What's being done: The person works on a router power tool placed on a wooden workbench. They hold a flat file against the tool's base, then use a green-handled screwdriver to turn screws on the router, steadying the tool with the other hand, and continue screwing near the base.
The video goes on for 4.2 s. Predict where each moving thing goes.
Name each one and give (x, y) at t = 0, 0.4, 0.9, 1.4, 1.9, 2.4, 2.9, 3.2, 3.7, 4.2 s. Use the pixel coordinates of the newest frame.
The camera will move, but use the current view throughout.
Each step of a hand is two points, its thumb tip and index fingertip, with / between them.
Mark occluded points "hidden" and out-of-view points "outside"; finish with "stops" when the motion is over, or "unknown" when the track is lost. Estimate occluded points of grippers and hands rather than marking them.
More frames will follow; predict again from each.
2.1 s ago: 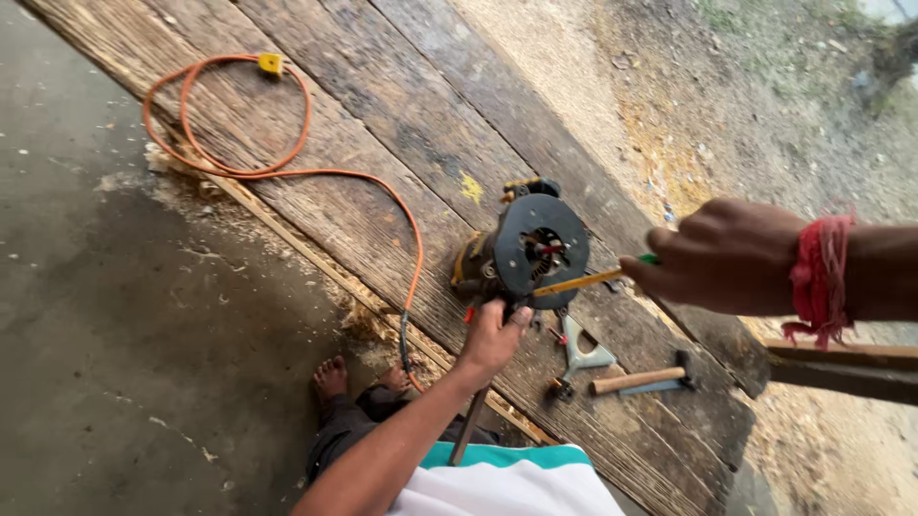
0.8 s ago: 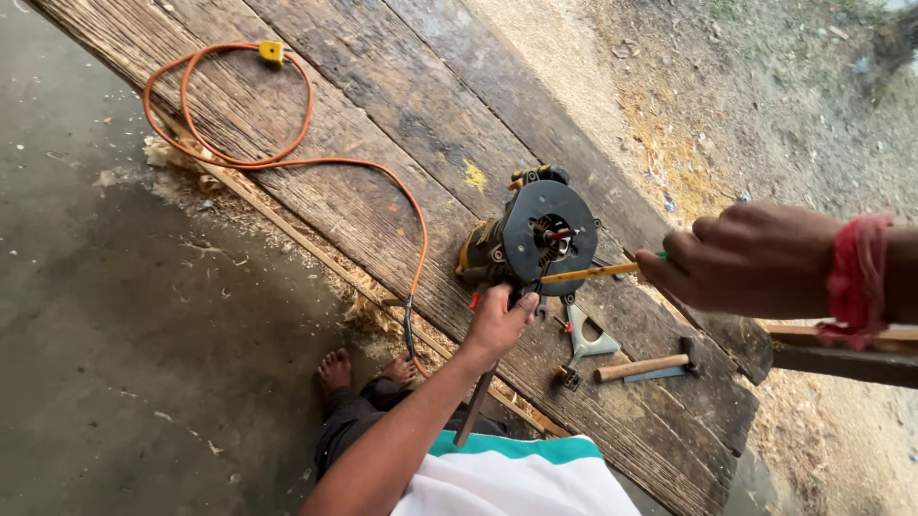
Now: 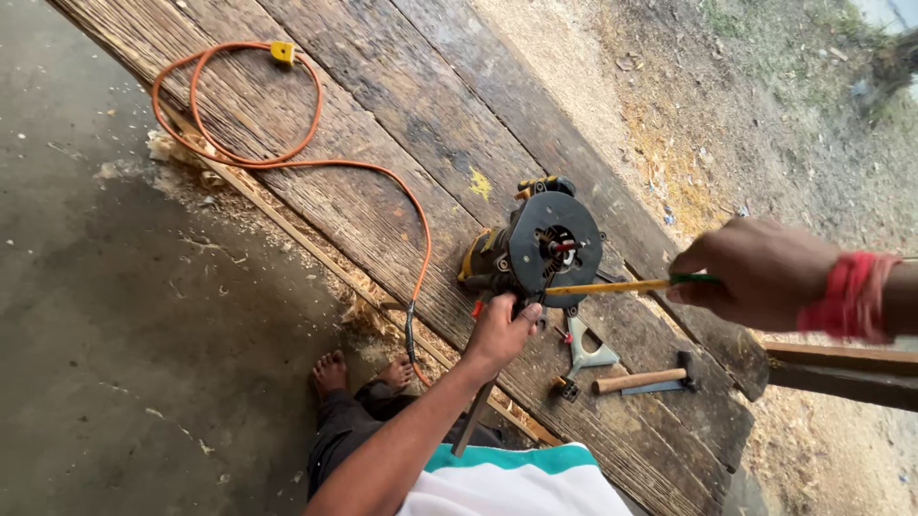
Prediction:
green-handled screwdriver with yellow shaft: (637, 285) (617, 272) (638, 287) (628, 285) (628, 286) (618, 277) (629, 286) (622, 280) (610, 271) (625, 289)
right hand: (688, 293)/(687, 284) (697, 279)/(660, 251) (684, 302)/(677, 283) (670, 294)/(677, 298) (697, 302)/(687, 279) (690, 282)/(660, 255) (681, 304)/(687, 284) (699, 283)/(683, 254) (676, 283)/(650, 249) (670, 304)/(657, 282)

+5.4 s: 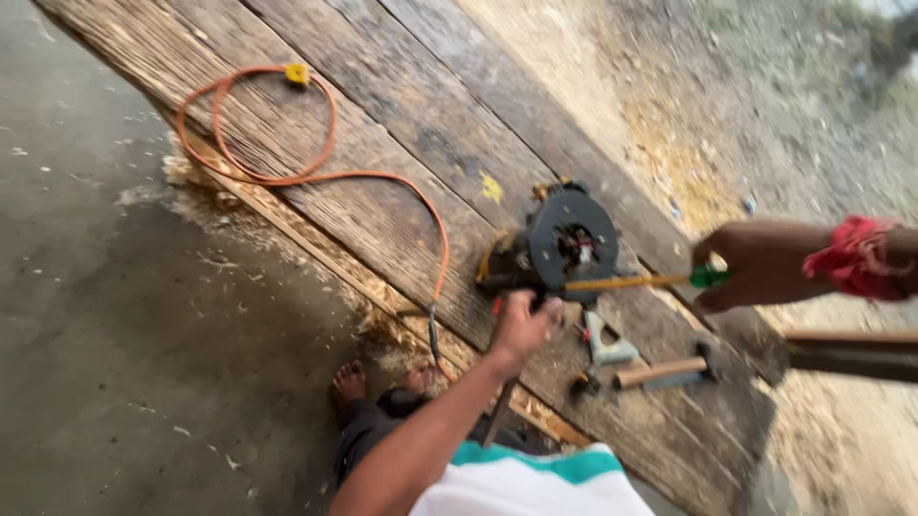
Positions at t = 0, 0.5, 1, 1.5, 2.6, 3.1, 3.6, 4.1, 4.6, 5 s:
left hand: (557, 299)/(545, 300) (558, 303)/(553, 314) stops
right hand: (698, 287)/(699, 259) (678, 282)/(701, 281) (702, 292)/(711, 273) (718, 277)/(681, 243) (682, 292)/(724, 292) (697, 301)/(721, 283) (731, 289)/(673, 249) (693, 301)/(701, 288) (717, 314)/(694, 282) (687, 301)/(683, 286)

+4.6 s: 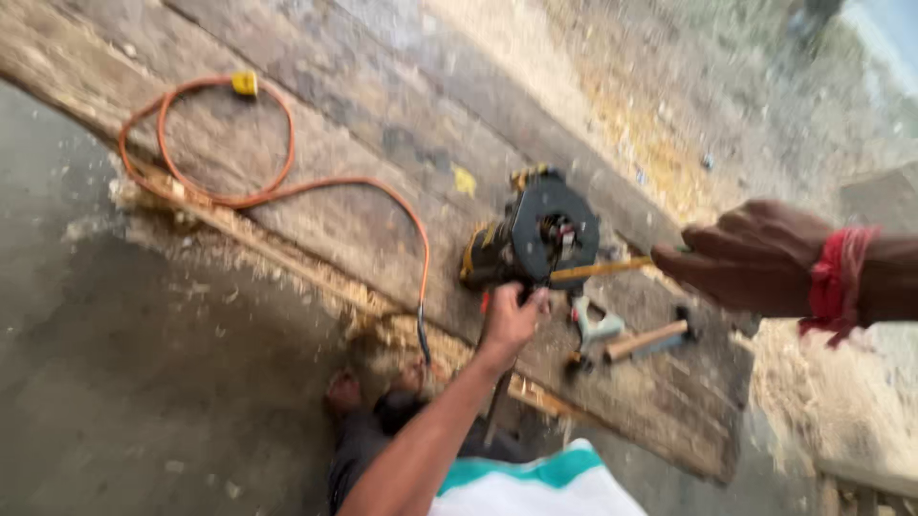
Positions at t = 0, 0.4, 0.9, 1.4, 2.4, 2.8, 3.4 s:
dark flat metal file: (505, 377) (502, 374) (504, 379) (501, 378) (500, 384) (492, 383) (457, 362)
left hand: (546, 292)/(545, 304) (543, 293)/(541, 300) (545, 292)/(540, 300) (542, 295)/(538, 304) (544, 298)/(541, 308) (536, 297)/(531, 306) (492, 292)/(491, 296)
right hand: (698, 280)/(673, 252) (669, 272)/(663, 257) (683, 272)/(667, 253) (676, 260)/(652, 222) (681, 284)/(696, 277) (656, 276)/(663, 265) (678, 285)/(673, 279)

